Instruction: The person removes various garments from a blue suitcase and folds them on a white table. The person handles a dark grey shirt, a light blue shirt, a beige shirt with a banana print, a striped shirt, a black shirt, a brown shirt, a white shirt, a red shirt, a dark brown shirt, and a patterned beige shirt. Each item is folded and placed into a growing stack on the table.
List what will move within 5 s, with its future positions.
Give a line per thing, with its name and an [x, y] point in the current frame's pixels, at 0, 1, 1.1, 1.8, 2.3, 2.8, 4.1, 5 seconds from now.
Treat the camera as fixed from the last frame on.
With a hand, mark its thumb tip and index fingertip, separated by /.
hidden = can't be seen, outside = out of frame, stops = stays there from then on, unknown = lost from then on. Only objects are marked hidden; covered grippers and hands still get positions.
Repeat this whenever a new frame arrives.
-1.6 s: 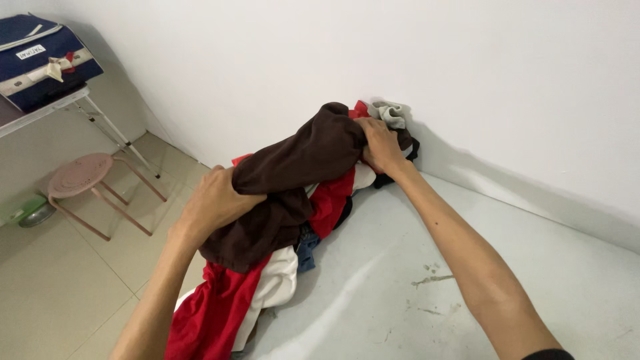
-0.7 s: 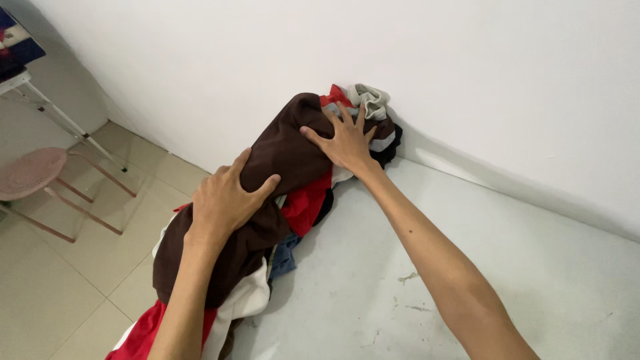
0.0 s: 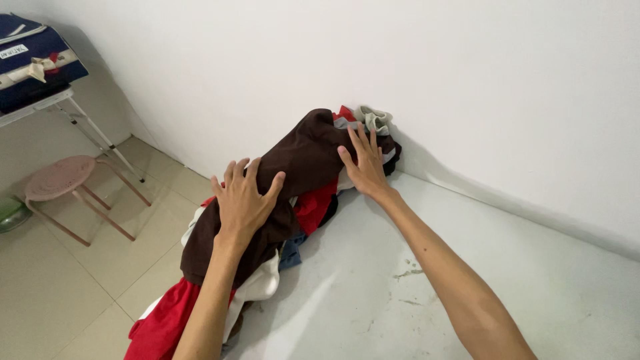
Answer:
left hand: [283, 175]/[256, 157] [424, 269]/[411, 241] [453, 275]/[440, 246] outside outside outside outside unknown
right hand: [339, 150]/[349, 126] [468, 261]/[472, 242] [504, 273]/[508, 252] outside unknown

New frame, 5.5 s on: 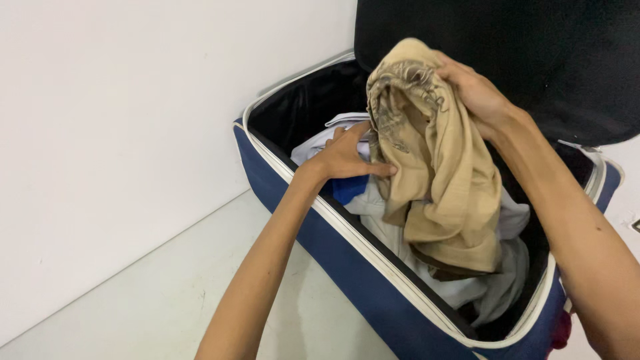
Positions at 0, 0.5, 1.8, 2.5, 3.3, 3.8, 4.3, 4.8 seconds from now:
patterned beige shirt: [435, 160] [422, 152] [416, 183] [392, 144] [276, 178] [55, 248] outside outside
white shirt: [325, 145] hidden [413, 188] [492, 207] [422, 214] [268, 207] [148, 281] [173, 310]
black shirt: hidden hidden hidden hidden [438, 265] [287, 243] [158, 318] [40, 328]
left hand: [390, 170]/[378, 126] [343, 106]/[321, 74] [343, 189]/[336, 157] [326, 90]/[311, 73] [173, 134]/[166, 114] [38, 226]/[25, 200] outside outside
right hand: [440, 67]/[416, 61] [426, 98]/[438, 85] [430, 191]/[433, 171] [424, 136]/[435, 83] [343, 138]/[345, 136] [132, 132]/[169, 130] outside/[39, 254] [144, 352]/[105, 286]

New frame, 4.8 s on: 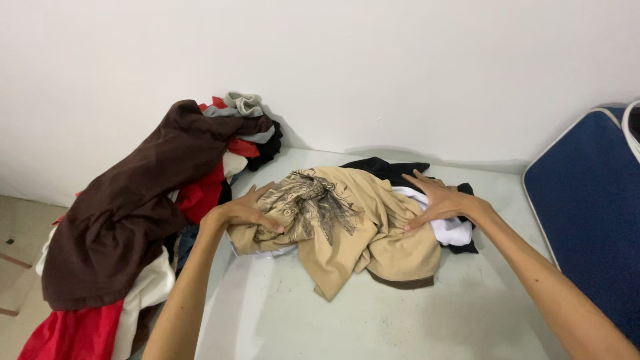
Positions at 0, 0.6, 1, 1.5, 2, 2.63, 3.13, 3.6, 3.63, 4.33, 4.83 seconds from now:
patterned beige shirt: [338, 222] [362, 208] [373, 241] [353, 246] [358, 244] [257, 204] [100, 155] [139, 213] [139, 213] [152, 196] [145, 185]
white shirt: [445, 225] [486, 206] [452, 215] [433, 207] [428, 205] [352, 153] [171, 53] [212, 132] [210, 128] [212, 123] [226, 121]
black shirt: [395, 172] [451, 161] [425, 191] [428, 194] [405, 192] [311, 134] [134, 33] [193, 109] [192, 108] [208, 96] [208, 96]
left hand: [275, 235]/[270, 184] [307, 223]/[302, 204] [375, 193]/[374, 173] [345, 204]/[327, 204] [334, 276]/[317, 230] [208, 218]/[195, 183] [75, 195]/[38, 165] [88, 202]/[64, 194] [90, 190]/[67, 184] [122, 171]/[108, 149] [104, 157]/[97, 141]
right hand: [411, 233]/[408, 177] [461, 199]/[462, 167] [472, 236]/[453, 202] [447, 222]/[440, 191] [433, 221]/[438, 187] [362, 153]/[352, 129] unknown

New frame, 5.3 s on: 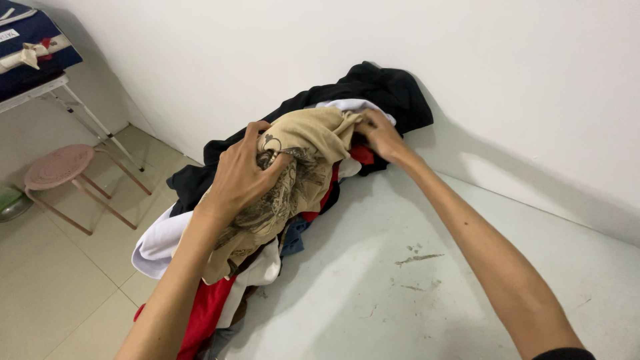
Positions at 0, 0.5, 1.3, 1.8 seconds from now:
patterned beige shirt: [285, 180] [341, 138] [291, 157] [289, 165]
white shirt: [355, 107] [355, 107] [359, 160] [357, 130]
left hand: [286, 154]/[267, 131] [272, 127]/[260, 135] [276, 145]/[237, 122] [281, 150]/[244, 139]
right hand: [357, 121]/[354, 120] [415, 38]/[420, 46] [355, 155]/[354, 106] [371, 114]/[343, 89]

